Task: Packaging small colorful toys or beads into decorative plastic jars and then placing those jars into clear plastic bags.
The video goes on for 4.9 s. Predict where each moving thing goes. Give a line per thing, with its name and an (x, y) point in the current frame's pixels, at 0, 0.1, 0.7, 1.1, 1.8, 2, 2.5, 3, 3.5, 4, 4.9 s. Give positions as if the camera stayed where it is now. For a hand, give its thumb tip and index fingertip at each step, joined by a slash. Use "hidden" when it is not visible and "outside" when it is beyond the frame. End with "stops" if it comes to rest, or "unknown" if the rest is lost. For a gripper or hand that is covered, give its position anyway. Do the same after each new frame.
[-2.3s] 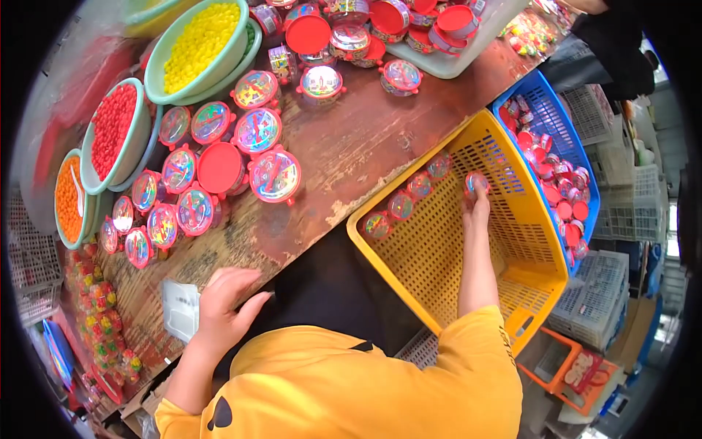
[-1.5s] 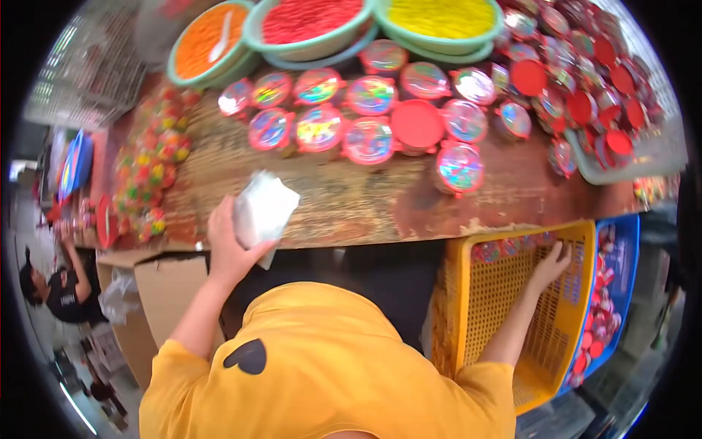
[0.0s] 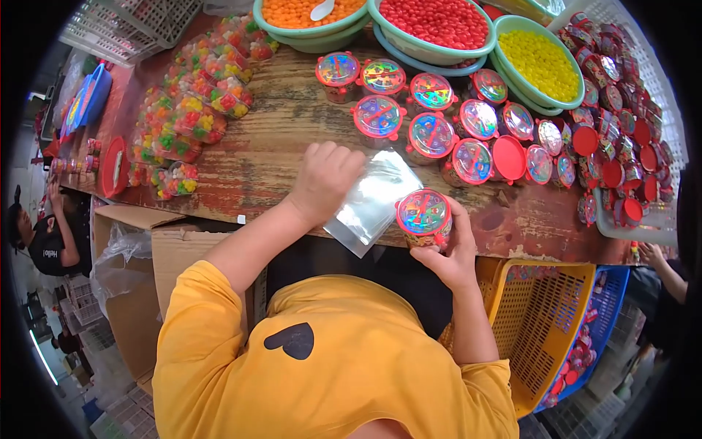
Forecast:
candy jar with colorful red-rimmed lid: (423, 217) (439, 219) (453, 226) (472, 252) (487, 257) (495, 261) (512, 252) (520, 277) (549, 305) (528, 285) hidden
clear plastic bag: hidden hidden (384, 199) (434, 216) (470, 247) (480, 246) (498, 247) (510, 274) (546, 305) (527, 285) hidden
left hand: (361, 172)/(356, 170) (366, 171)/(358, 166) (380, 178)/(377, 173) (399, 202)/(432, 187) (459, 227)/(456, 235) (472, 232)/(468, 235) (504, 287)/(498, 181) (492, 300)/(520, 255) (511, 283)/(546, 261) (324, 180)/(322, 164) (374, 172)/(349, 157)
right hand: (410, 252)/(441, 196) (426, 253)/(449, 200) (457, 254)/(461, 205) (475, 296)/(487, 229) (475, 295)/(506, 239) (477, 297)/(512, 242) (482, 294)/(522, 239) (543, 321)/(519, 259) (551, 304)/(551, 297) (535, 286)/(532, 280) (520, 183)/(541, 157)

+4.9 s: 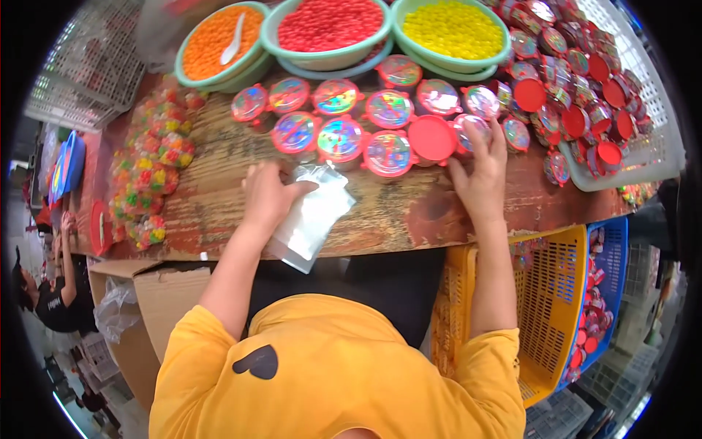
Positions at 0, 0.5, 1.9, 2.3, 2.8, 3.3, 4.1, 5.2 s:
candy jar with colorful red-rimmed lid: (469, 134) (468, 191) (443, 243) (437, 256) (436, 249) (468, 252) (492, 260) (488, 253)
clear plastic bag: hidden hidden (379, 217) (397, 234) (428, 240) (470, 250) (496, 261) (488, 254)
left hand: (307, 190)/(283, 181) (288, 188)/(283, 189) (365, 208)/(369, 212) (362, 216)/(394, 209) (410, 230)/(409, 237) (456, 292)/(458, 205) (464, 296)/(478, 230) (467, 278)/(479, 213)
right hand: (458, 160)/(470, 126) (448, 205)/(498, 168) (440, 279)/(445, 222) (431, 300)/(454, 233) (421, 280)/(456, 227) (468, 298)/(467, 231) (533, 287)/(485, 238) (513, 255)/(482, 228)

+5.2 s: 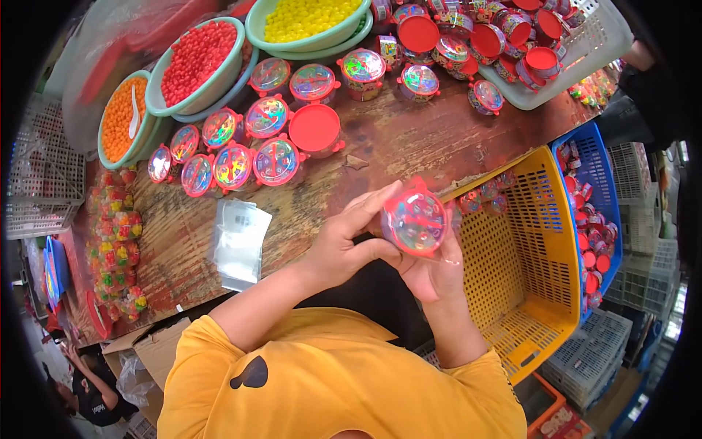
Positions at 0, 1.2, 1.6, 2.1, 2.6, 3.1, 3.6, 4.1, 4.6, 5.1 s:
candy jar with colorful red-rimmed lid: (416, 222) (408, 236) (520, 218) (509, 204) hidden hidden hidden hidden hidden hidden
candy jar with colorful red-rimmed lid: (278, 162) (278, 162) (278, 162) (278, 162) (278, 162) (278, 162) (285, 172) (315, 158) (349, 209) (325, 256)
small jar with plain red lid: (315, 128) (315, 128) (315, 128) (315, 128) (315, 128) (437, 112) (430, 188) stops
clear plastic bag: (420, 223) (408, 236) (520, 218) (509, 204) hidden hidden hidden hidden hidden hidden
clear plastic bag: hidden hidden hidden hidden hidden hidden hidden (236, 236) (248, 234) (287, 240)
left hand: (398, 258)/(390, 182) (412, 265)/(416, 198) (410, 268)/(430, 215) (293, 278)/(287, 251) (238, 226)/(218, 221) (221, 222)/(217, 220) (220, 221)/(217, 217) (211, 224)/(205, 223) (248, 231)/(252, 211) (265, 230)/(282, 218)
right hand: (455, 213)/(410, 195) (472, 250)/(409, 214) (518, 216)/(516, 208) (522, 196)/(512, 194) (365, 172)/(361, 141) (445, 102)/(446, 101) (293, 191)/(285, 148) (313, 183)/(343, 122) (371, 199)/(349, 177) (345, 275)/(334, 218)

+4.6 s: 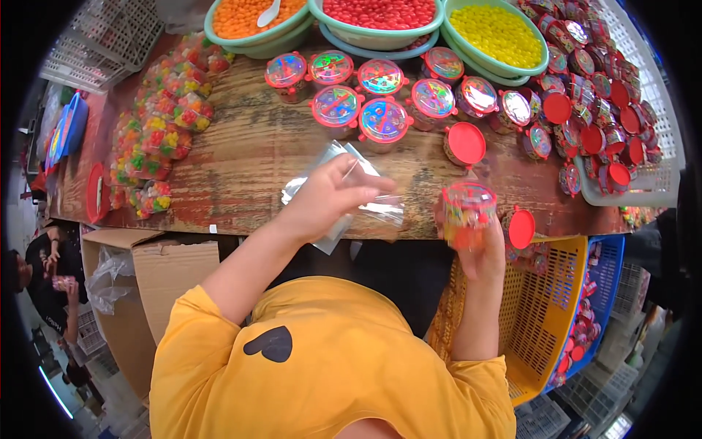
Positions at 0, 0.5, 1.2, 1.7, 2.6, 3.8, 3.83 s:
candy jar with colorful red-rimmed lid: (466, 214) (438, 245) (439, 233) (447, 229) (484, 237) (456, 228) (455, 227)
clear plastic bag: (367, 192) (405, 215) (417, 220) (434, 208) (411, 188) (443, 202) (443, 202)
left hand: (374, 190)/(379, 171) (390, 196)/(405, 193) (407, 205)/(403, 209) (410, 203)/(407, 218) (403, 213)/(403, 153) (450, 258)/(426, 155) (452, 259)/(429, 163)
right hand: (495, 216)/(465, 186) (452, 269)/(447, 215) (460, 264)/(450, 207) (449, 269)/(470, 206) (502, 249)/(473, 209) (463, 273)/(475, 211) (463, 272)/(467, 211)

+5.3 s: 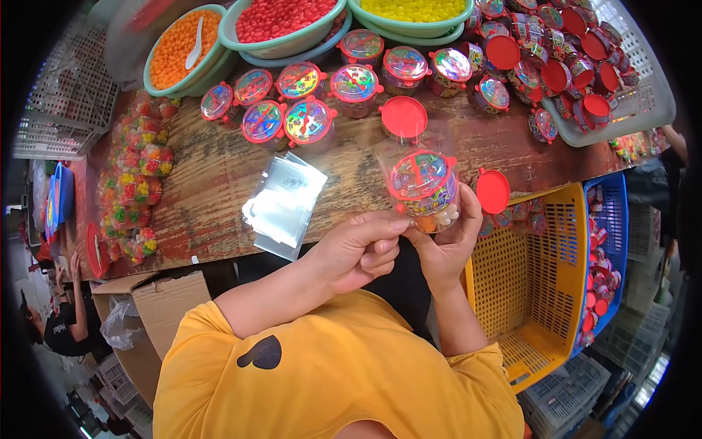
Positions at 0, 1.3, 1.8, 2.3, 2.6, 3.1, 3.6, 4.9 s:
candy jar with colorful red-rimmed lid: (424, 189) (421, 182) (411, 174) (423, 180) (417, 173) (421, 170) (417, 201) (406, 195)
clear plastic bag: (420, 179) (418, 168) (409, 161) (419, 165) (408, 156) (417, 159) (419, 192) (406, 193)
left hand: (397, 222)/(412, 228) (386, 196)/(378, 185) (379, 191)/(368, 194) (394, 194)/(384, 184) (384, 190)/(379, 183) (393, 230)/(393, 208) (410, 242)/(397, 168) (416, 234)/(396, 159)
right hand: (403, 228)/(461, 186) (397, 210)/(450, 186) (394, 206)/(441, 177) (401, 208)/(457, 181) (396, 205)/(447, 161) (407, 212)/(449, 161) (453, 226)/(430, 180) (450, 198)/(425, 166)

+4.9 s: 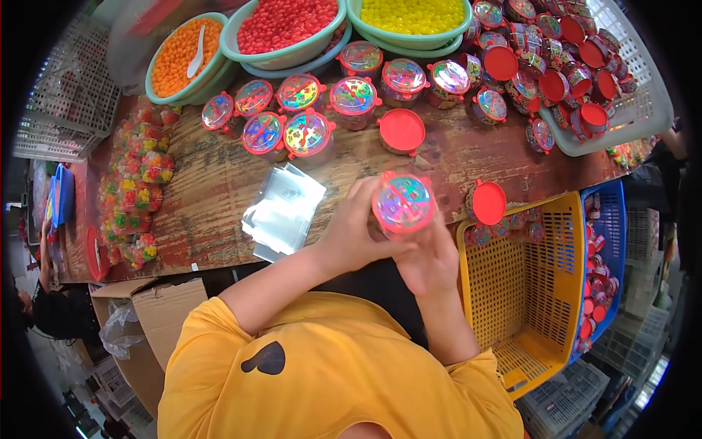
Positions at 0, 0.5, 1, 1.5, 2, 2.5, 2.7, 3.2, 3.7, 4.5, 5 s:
candy jar with colorful red-rimmed lid: (403, 205) (436, 181) (415, 167) (425, 173) (410, 180) (405, 168) (409, 174) (427, 206) (432, 238) (502, 243) hidden
clear plastic bag: (403, 203) (433, 182) (414, 163) (426, 166) (406, 171) (398, 164) (404, 164) (430, 199) (433, 233) (502, 243) hidden
left hand: (412, 243)/(392, 170) (394, 200)/(402, 218) (378, 177)/(390, 189) (386, 190)/(378, 181) (381, 203)/(378, 164) (386, 215)/(381, 210) (383, 211)/(376, 210) (429, 249)/(405, 158) (426, 260)/(435, 200) (316, 246)/(317, 227) (292, 217)/(267, 193)
right hand: (446, 208)/(421, 176) (459, 213)/(442, 165) (433, 208)/(441, 162) (425, 203)/(441, 166) (425, 202)/(427, 173) (413, 200)/(440, 161) (421, 203)/(443, 167) (483, 215)/(436, 174) (479, 242)/(435, 202) (508, 238)/(504, 235) (556, 214)/(564, 204)

